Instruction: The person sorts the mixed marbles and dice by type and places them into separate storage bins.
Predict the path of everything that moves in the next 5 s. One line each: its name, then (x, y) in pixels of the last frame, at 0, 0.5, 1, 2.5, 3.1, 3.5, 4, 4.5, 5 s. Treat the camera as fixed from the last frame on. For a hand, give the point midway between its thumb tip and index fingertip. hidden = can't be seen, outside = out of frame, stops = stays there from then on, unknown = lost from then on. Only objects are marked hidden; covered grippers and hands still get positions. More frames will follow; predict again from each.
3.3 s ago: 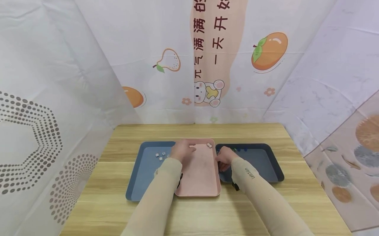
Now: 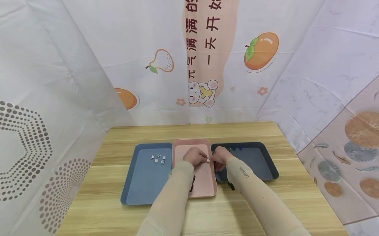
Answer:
small white die: (208, 158) (208, 159) (208, 160) (179, 146) (162, 156) (158, 164) stops
left hand: (207, 161) (208, 161) (207, 164) (178, 147) (159, 159) (156, 167) (155, 171) (155, 169) (161, 155)

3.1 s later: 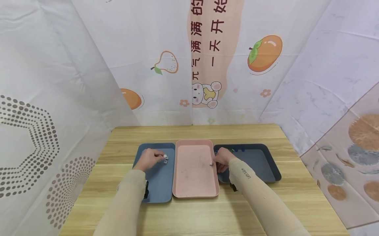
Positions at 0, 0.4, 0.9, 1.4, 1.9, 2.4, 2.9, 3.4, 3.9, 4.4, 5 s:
small white die: (165, 156) (162, 164) stops
left hand: (162, 158) (159, 167) (158, 170) (158, 169) (164, 154) (182, 151) (196, 155) (204, 161) (206, 164) (208, 166) (210, 167)

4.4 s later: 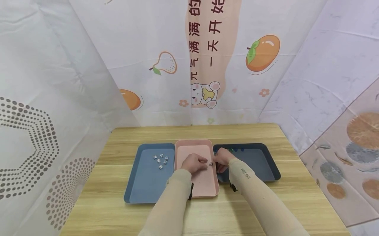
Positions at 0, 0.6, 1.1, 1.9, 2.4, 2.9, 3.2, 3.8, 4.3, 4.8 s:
small white die: (210, 164) (210, 163) (210, 164) (206, 161) (192, 156) (178, 154) (170, 155) (159, 161) (157, 166) (156, 168)
left hand: (207, 166) (210, 167) (210, 167) (206, 164) (191, 158) (176, 156) (168, 157) (156, 164) (154, 168) (154, 172)

